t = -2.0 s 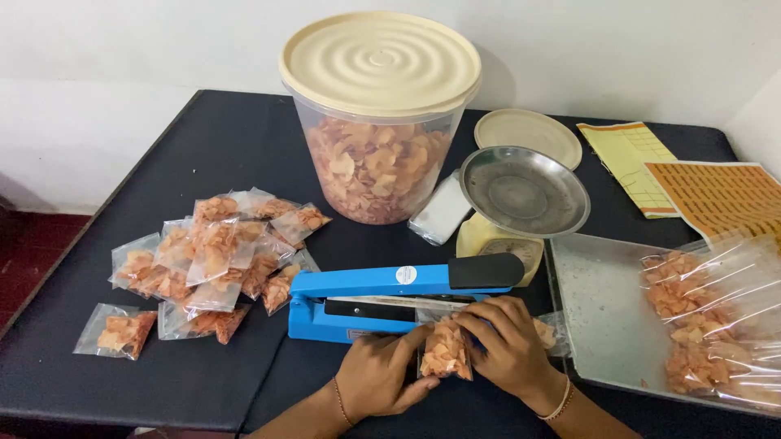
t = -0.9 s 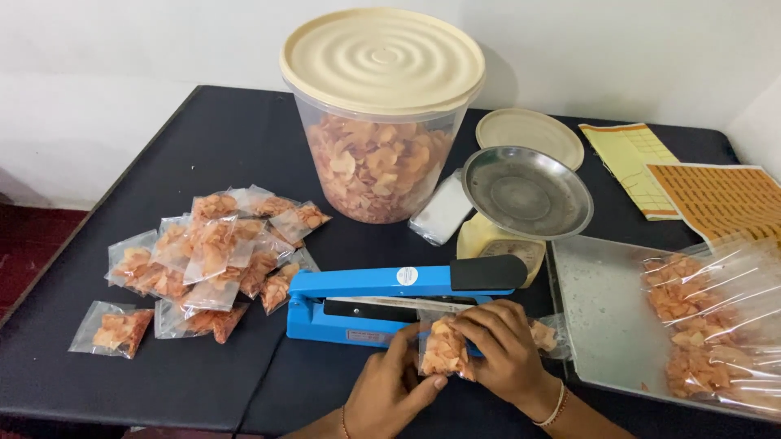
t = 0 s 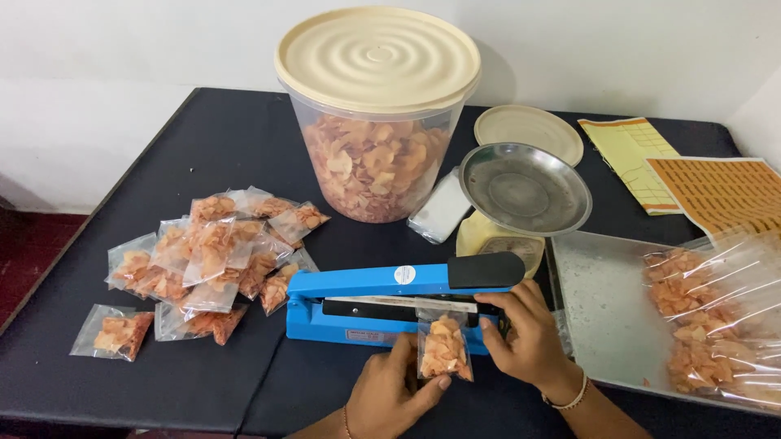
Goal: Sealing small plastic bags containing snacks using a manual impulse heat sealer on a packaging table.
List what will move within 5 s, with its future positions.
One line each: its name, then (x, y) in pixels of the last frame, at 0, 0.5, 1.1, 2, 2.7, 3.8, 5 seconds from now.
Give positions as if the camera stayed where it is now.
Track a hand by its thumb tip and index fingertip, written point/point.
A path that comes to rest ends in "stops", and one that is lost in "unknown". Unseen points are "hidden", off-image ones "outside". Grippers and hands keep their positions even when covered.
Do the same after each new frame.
left hand: (448, 375)/(427, 351) (445, 368)/(453, 338) (449, 369)/(453, 354) (446, 369)/(455, 359) (444, 367)/(451, 350) (444, 368)/(444, 363) (443, 365)/(437, 372)
right hand: (481, 318)/(477, 298) (477, 320)/(468, 296) (476, 319)/(467, 296) (472, 324)/(463, 303) (475, 310)/(464, 305) (467, 311)/(466, 311) (466, 311)/(468, 314)

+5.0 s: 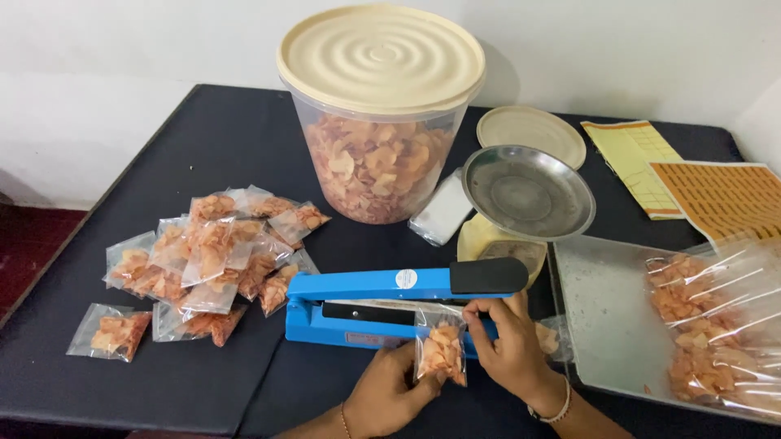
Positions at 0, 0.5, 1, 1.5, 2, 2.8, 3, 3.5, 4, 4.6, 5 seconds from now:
small clear bag of chips: (441, 350) (442, 350) (442, 351) (443, 350) (453, 356) (451, 347) (451, 344) (524, 341) (545, 298) (525, 304) (525, 304)
left hand: (444, 367)/(437, 375) (445, 371)/(440, 382) (446, 370)/(444, 377) (446, 373)/(443, 377) (446, 377)/(439, 376) (430, 356)/(427, 343) (432, 357)/(428, 343) (441, 375)/(440, 348) (439, 374)/(442, 350) (437, 371)/(441, 360) (436, 369)/(441, 366)
right hand: (467, 314)/(469, 317) (465, 318)/(466, 316) (467, 315)/(468, 314) (466, 317)/(468, 319) (486, 338)/(480, 334) (476, 362)/(478, 329) (486, 343)/(488, 323) (557, 331)/(565, 327) (576, 291)/(581, 281) (633, 288)/(650, 280) (655, 286)/(699, 272)

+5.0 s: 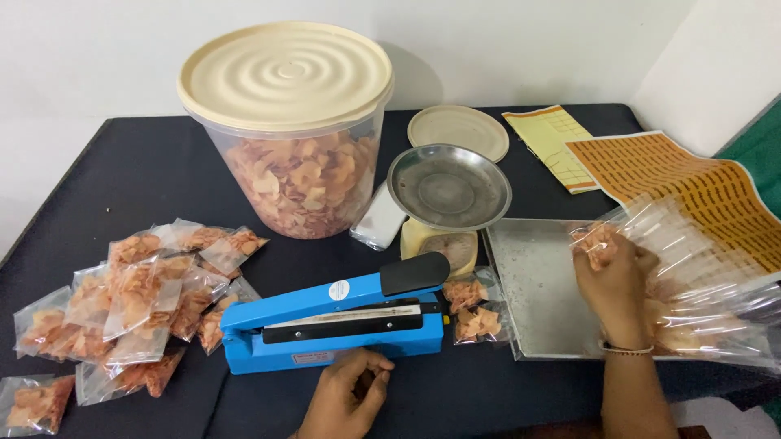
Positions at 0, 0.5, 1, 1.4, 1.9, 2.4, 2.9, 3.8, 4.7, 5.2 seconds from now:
small clear bag of chips: (600, 243) (595, 244) (594, 244) (599, 241) (476, 345) (394, 385) (401, 384) (394, 387) (396, 366) (395, 357)
left hand: (388, 373)/(393, 369) (388, 376)/(394, 370) (387, 376)/(393, 370) (391, 376)/(394, 372) (415, 414)/(411, 381) (388, 370)/(386, 377) (387, 366)/(384, 377) (380, 369)/(380, 359) stops
right hand: (576, 255)/(611, 236) (573, 257)/(601, 262) (574, 259)/(610, 248) (588, 254)/(615, 227) (489, 352)/(491, 342) (425, 391)/(422, 377) (436, 358)/(447, 352) (429, 367)/(428, 345) (429, 366)/(431, 351) (434, 357)/(434, 354)

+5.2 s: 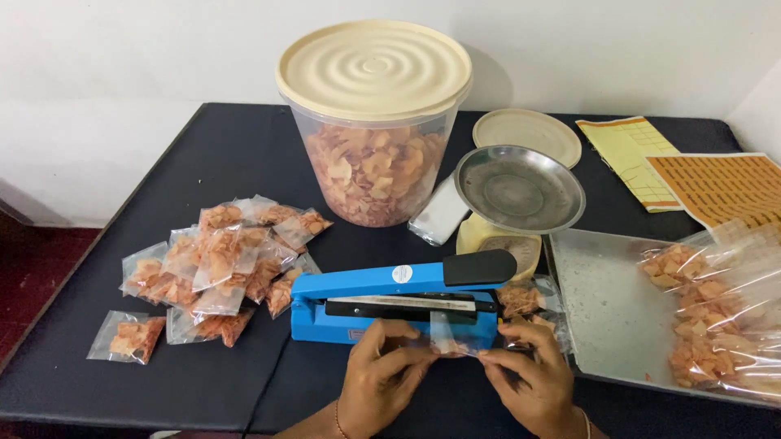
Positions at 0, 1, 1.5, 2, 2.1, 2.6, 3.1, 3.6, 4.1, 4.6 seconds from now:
small clear bag of chips: (453, 345) (445, 364) (442, 358) (434, 340) (434, 338) (433, 338) (433, 335) stops
left hand: (433, 356)/(432, 349) (427, 346)/(419, 346) (425, 352)/(421, 329) (450, 388)/(457, 363) (447, 384)/(456, 362) (443, 376)/(455, 356) (442, 373)/(456, 351) (445, 367)/(460, 344) (446, 367)/(457, 346) (448, 370)/(460, 351)
right hand: (484, 357)/(485, 352) (480, 350)/(474, 345) (463, 346)/(461, 326) (456, 338)/(454, 314) (457, 339)/(454, 310) (466, 356)/(459, 336) (495, 338)/(484, 330) (489, 311)/(490, 272) (495, 307)/(484, 281) (497, 307)/(483, 285)

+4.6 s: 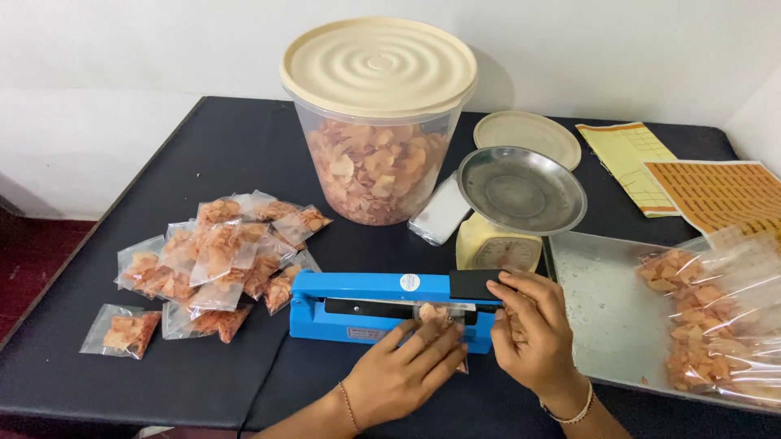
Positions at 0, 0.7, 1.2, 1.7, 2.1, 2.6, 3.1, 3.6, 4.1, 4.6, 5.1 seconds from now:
left hand: (454, 368)/(466, 349) (455, 371)/(465, 349) (453, 374)/(467, 353) (450, 381)/(469, 364) (453, 387)/(470, 380) (445, 395)/(467, 376) (442, 395)/(465, 371) (446, 387)/(463, 367) (447, 386)/(464, 366) (453, 387)/(456, 379) (446, 392)/(458, 372)

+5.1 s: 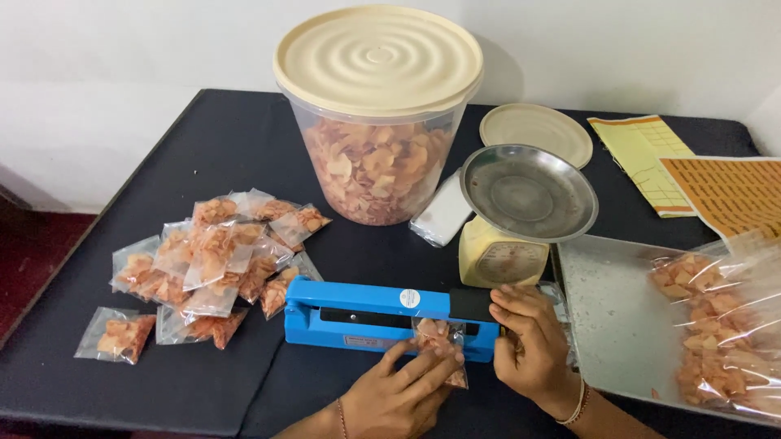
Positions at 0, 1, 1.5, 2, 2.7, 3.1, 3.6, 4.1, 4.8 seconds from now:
right hand: (508, 321)/(494, 307) (489, 351)/(486, 329) (463, 337)/(458, 324) (465, 335)/(454, 324) (460, 336)/(454, 324) (447, 349)/(449, 324) (465, 339)/(456, 325) (454, 341)/(452, 324) (453, 341)/(453, 327)

